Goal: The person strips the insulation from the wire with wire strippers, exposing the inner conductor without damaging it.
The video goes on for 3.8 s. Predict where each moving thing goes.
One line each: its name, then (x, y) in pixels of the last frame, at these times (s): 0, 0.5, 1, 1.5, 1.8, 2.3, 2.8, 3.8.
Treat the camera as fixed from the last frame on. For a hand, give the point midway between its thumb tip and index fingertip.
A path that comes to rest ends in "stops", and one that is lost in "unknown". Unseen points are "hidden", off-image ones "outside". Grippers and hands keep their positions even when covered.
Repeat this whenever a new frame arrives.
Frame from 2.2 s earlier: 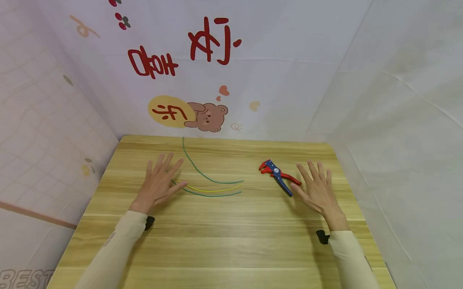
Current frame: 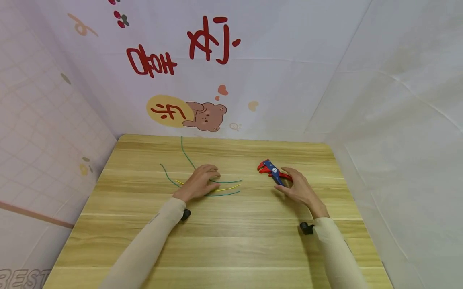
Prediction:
right hand: (279, 178) (279, 179) (278, 181) (278, 180) (277, 180) (280, 182) (279, 182) (273, 185)

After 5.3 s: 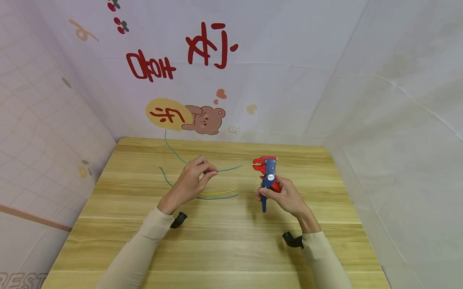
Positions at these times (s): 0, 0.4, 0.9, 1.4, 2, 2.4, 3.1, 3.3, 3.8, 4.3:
red and blue wire stripper: (270, 178) (270, 179) (268, 182) (266, 184) (264, 185) stops
green wire: (195, 167) (198, 167) (199, 167) (201, 168) (203, 168) stops
right hand: (261, 190) (258, 190) (259, 193) (257, 196) (254, 198) (252, 199) stops

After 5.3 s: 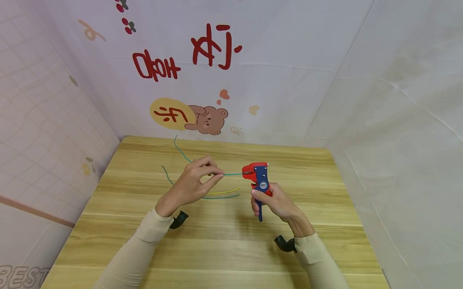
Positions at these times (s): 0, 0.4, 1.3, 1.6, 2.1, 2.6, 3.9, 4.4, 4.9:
red and blue wire stripper: (263, 186) (263, 186) (263, 185) (262, 185) (261, 185) (260, 186) (260, 184) (261, 185) (270, 180)
left hand: (222, 178) (222, 178) (223, 178) (223, 178) (220, 178) (220, 178) (218, 176) (219, 177) (211, 173)

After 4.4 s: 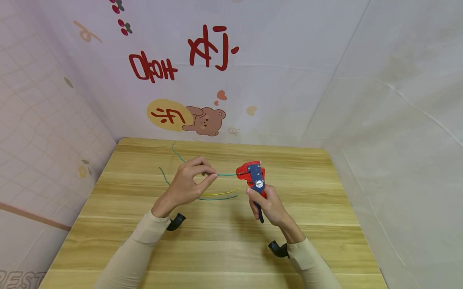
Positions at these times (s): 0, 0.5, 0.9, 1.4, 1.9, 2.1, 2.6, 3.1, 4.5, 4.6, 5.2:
red and blue wire stripper: (259, 185) (268, 181) (275, 181) (275, 181) (272, 183) (272, 184) (273, 184) (274, 185) (275, 187) stops
green wire: (203, 173) (200, 169) (195, 169) (195, 170) (197, 171) (196, 171) (197, 171) (198, 171) (195, 178) stops
left hand: (216, 178) (209, 174) (204, 174) (205, 175) (207, 176) (207, 176) (210, 175) (213, 177) (216, 182) stops
right hand: (250, 200) (258, 197) (265, 194) (264, 194) (261, 193) (260, 194) (260, 193) (261, 194) (262, 196) stops

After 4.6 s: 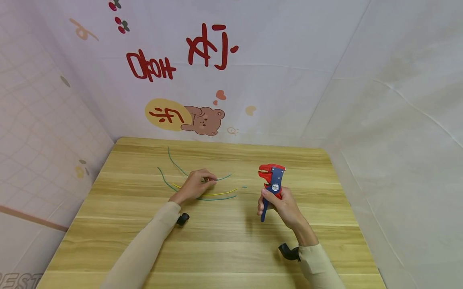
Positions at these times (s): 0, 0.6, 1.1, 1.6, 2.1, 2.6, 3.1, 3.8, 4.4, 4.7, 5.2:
left hand: (215, 183) (216, 185) (217, 186) (216, 185) (216, 184) (217, 185) (217, 193) (215, 197) (214, 195) (213, 193) (210, 187)

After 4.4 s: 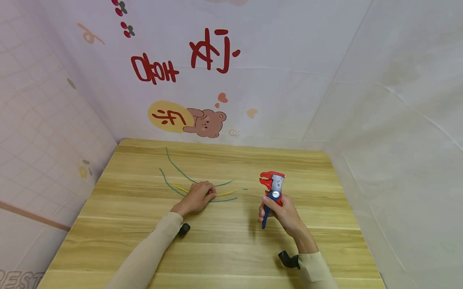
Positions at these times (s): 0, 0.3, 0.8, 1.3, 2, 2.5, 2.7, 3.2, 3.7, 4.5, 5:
red and blue wire stripper: (275, 195) (275, 195) (274, 195) (274, 195) (271, 195) (267, 195) (265, 195) (263, 195) (261, 195) stops
yellow wire: (205, 194) (205, 191) (203, 185) (204, 182) (206, 179) (208, 180) (208, 181) (211, 181) stops
left hand: (215, 197) (214, 194) (211, 189) (212, 185) (214, 181) (213, 183) (214, 183) (217, 182) stops
right hand: (263, 204) (263, 204) (262, 205) (262, 206) (260, 205) (256, 205) (254, 206) (250, 206) (248, 207) stops

